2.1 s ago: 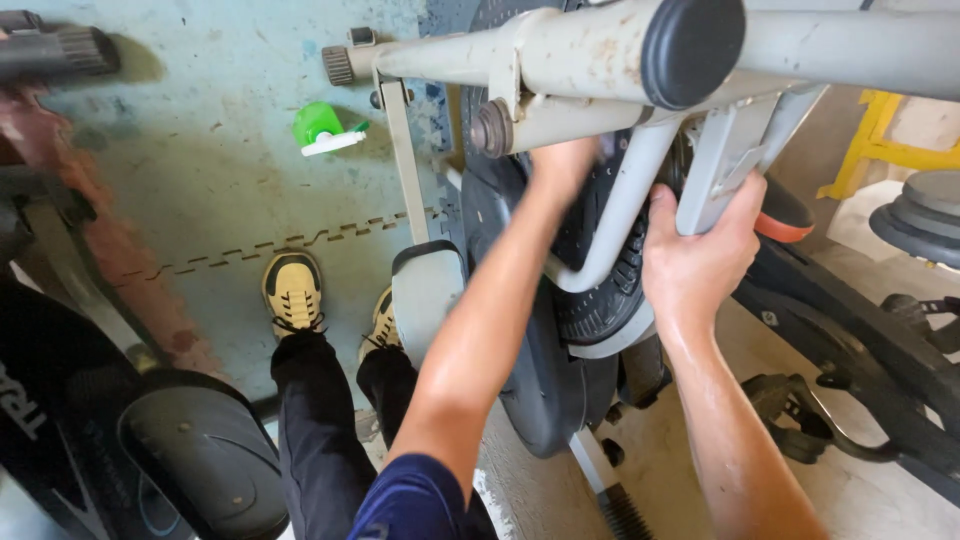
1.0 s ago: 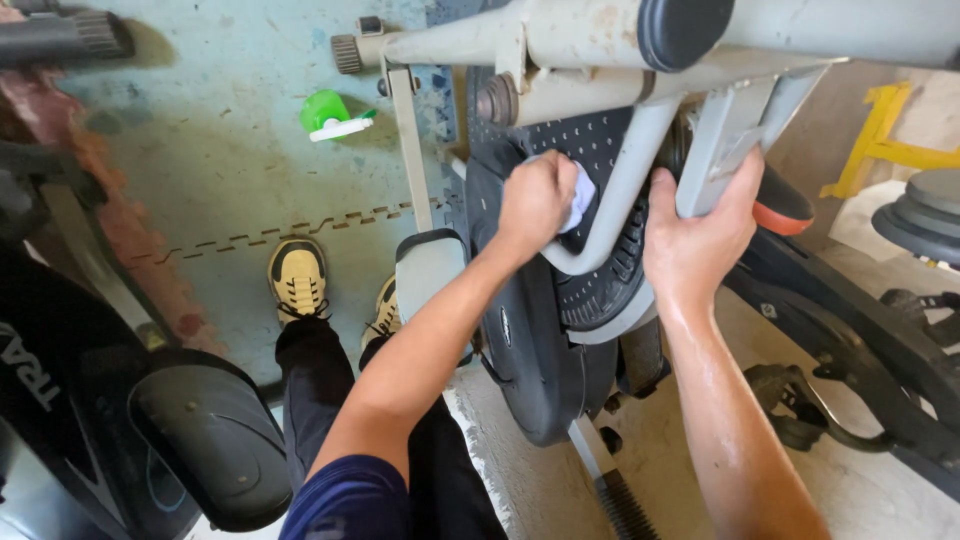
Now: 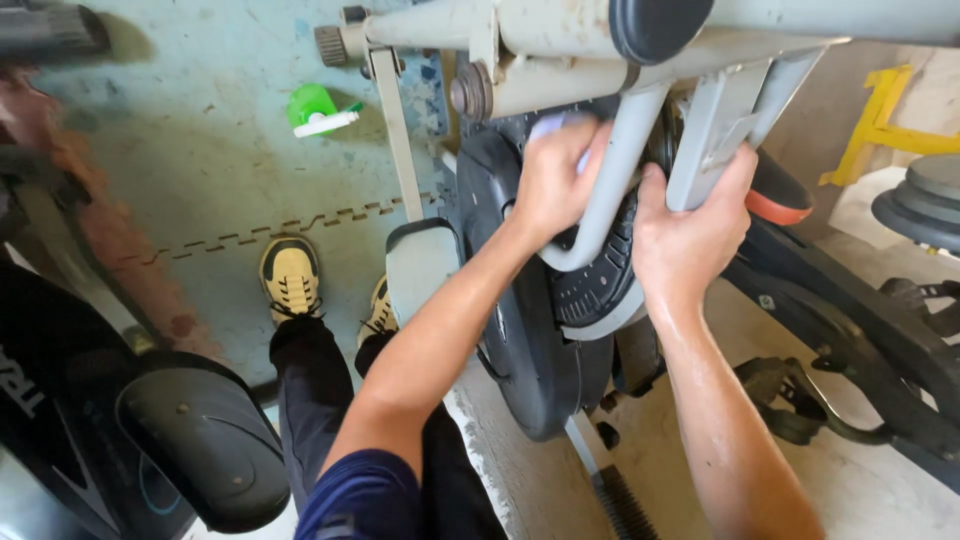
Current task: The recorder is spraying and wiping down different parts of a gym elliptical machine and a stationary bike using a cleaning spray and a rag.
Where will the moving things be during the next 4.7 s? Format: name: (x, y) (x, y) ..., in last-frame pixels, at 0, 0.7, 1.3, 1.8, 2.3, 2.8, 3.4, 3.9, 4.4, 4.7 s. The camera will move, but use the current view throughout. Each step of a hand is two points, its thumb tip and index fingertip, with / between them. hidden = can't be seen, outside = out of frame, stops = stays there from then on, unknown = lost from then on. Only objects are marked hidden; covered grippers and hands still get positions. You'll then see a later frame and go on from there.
pale lavender-white rag: (552, 131) (577, 171) (568, 162) (561, 155) (568, 132) (550, 127) (532, 122) (555, 230) hidden hidden
left hand: (601, 126)/(604, 121) (597, 139)/(587, 150) (604, 78)/(600, 67) (555, 118)/(559, 127) (566, 80)/(555, 60) (556, 84)/(541, 64) (524, 83)/(516, 78) (576, 155)/(581, 166) (531, 68)/(526, 66) (603, 95)/(601, 94)

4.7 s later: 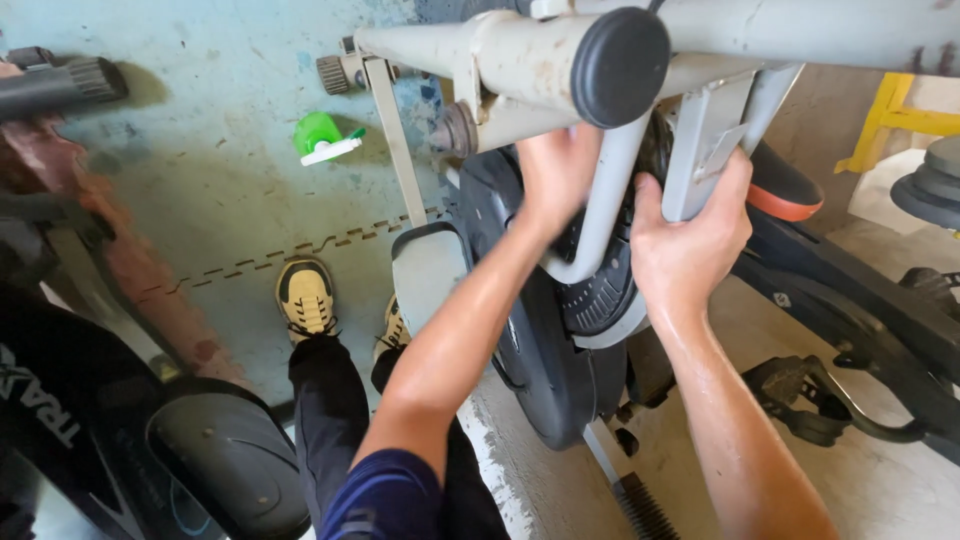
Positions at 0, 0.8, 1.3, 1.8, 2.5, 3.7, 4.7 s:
pale lavender-white rag: hidden (566, 176) (531, 128) (545, 159) (576, 189) (517, 115) (597, 134)
left hand: (594, 111)/(592, 109) (548, 138)/(553, 151) (521, 80)/(503, 61) (585, 156)/(581, 170) (599, 159)/(593, 160) (502, 58)/(491, 56) (583, 101)/(583, 109)

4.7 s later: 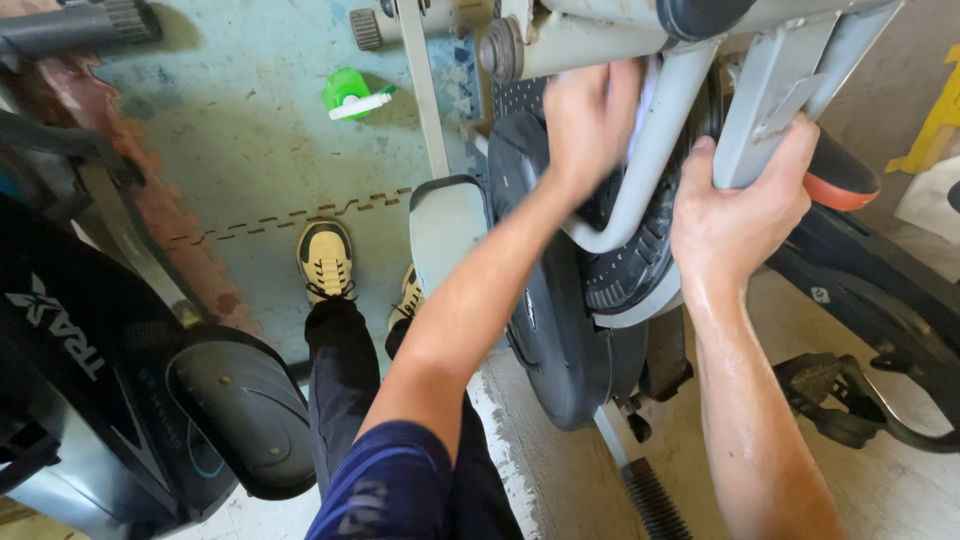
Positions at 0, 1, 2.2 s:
pale lavender-white rag: (643, 99) (567, 67) (396, 168)
left hand: (632, 61)/(630, 71) (560, 32)/(551, 23) (371, 122)/(370, 99)
right hand: (707, 147)/(770, 119) (706, 148)/(760, 122) (398, 183)/(396, 140)

